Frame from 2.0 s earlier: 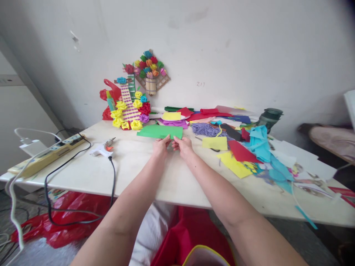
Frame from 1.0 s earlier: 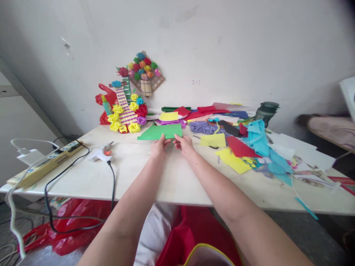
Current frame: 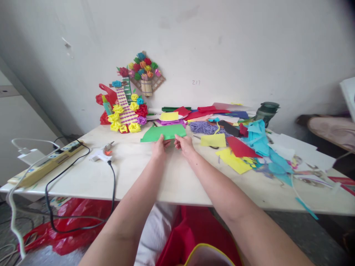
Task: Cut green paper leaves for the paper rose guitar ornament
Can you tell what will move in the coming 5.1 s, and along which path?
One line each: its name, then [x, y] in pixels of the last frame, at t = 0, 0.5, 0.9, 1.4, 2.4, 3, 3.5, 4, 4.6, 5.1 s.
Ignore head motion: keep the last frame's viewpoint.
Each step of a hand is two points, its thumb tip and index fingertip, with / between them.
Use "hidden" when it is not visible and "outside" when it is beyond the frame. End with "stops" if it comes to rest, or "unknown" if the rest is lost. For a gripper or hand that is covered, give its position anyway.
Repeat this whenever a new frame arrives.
left hand: [163, 134]/[164, 136] [169, 134]/[171, 138] [175, 136]/[175, 141] [173, 137]/[172, 141] [168, 136]/[169, 140] stops

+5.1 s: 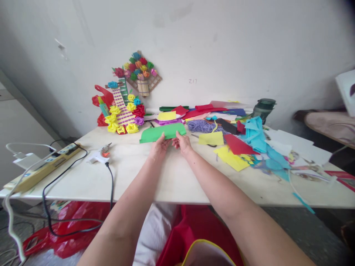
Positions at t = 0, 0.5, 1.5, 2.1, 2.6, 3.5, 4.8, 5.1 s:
green paper sheet: [163, 132] [160, 134] [162, 132] [166, 133] [166, 131] [168, 118] [168, 118] [167, 115]
left hand: [164, 134]/[166, 133] [166, 138]/[165, 136] [166, 137]/[166, 135] [160, 135]/[167, 135] [154, 133]/[157, 129] [169, 135]/[169, 133] [169, 133]/[170, 139] [167, 133]/[169, 138]
right hand: [176, 130]/[172, 138] [177, 131]/[175, 139] [171, 135]/[172, 142] [170, 135]/[170, 142] [172, 135]/[172, 140] [175, 134]/[175, 138] [170, 137]/[171, 143] [171, 135]/[171, 142]

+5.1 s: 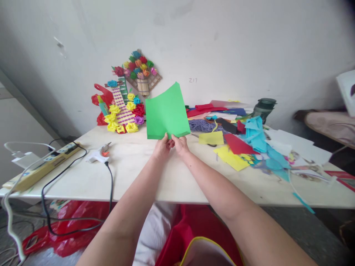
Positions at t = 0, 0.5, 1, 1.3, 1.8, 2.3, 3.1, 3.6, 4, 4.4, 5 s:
green paper sheet: [167, 115] [168, 113] [169, 112] [169, 112] [177, 112] [165, 114] [163, 113] [160, 114] stops
left hand: [167, 132]/[169, 138] [160, 131]/[163, 131] [155, 132]/[159, 129] [152, 132]/[156, 129] [142, 132]/[155, 131] [169, 131]/[168, 138] [167, 131]/[168, 131] [164, 131]/[163, 128] [162, 132]/[161, 129] [161, 132]/[161, 129] [162, 131]/[166, 131]
right hand: [171, 135]/[171, 141] [171, 133]/[170, 141] [172, 133]/[170, 141] [172, 133]/[171, 140] [177, 130]/[176, 137] [169, 133]/[169, 141] [174, 128]/[172, 139] [178, 126]/[177, 135] [181, 127]/[180, 134] [182, 127]/[181, 133] [172, 132]/[174, 137]

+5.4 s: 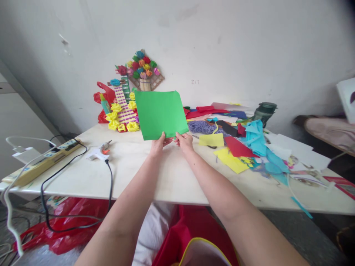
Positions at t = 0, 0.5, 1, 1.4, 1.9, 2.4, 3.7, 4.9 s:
left hand: [165, 132]/[167, 132] [164, 131]/[166, 132] [163, 131]/[166, 132] [163, 132]/[165, 132] [164, 132]/[165, 132] [172, 137]/[172, 136] [170, 136]/[170, 138] [168, 134]/[167, 133]
right hand: [175, 131]/[177, 139] [177, 132]/[176, 138] [180, 128]/[179, 137] [182, 127]/[180, 137] [177, 130]/[177, 139] [173, 133]/[174, 141] [169, 135]/[172, 144] [171, 138]/[172, 141]

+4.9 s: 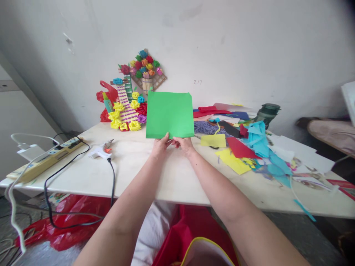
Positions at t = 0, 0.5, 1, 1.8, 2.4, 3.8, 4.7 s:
green paper sheet: [170, 115] [171, 113] [171, 114] [174, 111] [176, 110] [169, 112] [171, 114]
left hand: [170, 133]/[169, 133] [171, 133]/[170, 136] [171, 133]/[171, 135] [161, 129]/[163, 129] [170, 131]/[173, 136] [173, 131]/[175, 131] [181, 132]/[180, 130]
right hand: [174, 137]/[174, 141] [173, 137]/[172, 142] [174, 135]/[172, 141] [173, 135]/[173, 140] [174, 133]/[174, 140] [182, 127]/[178, 138] [188, 126]/[185, 136]

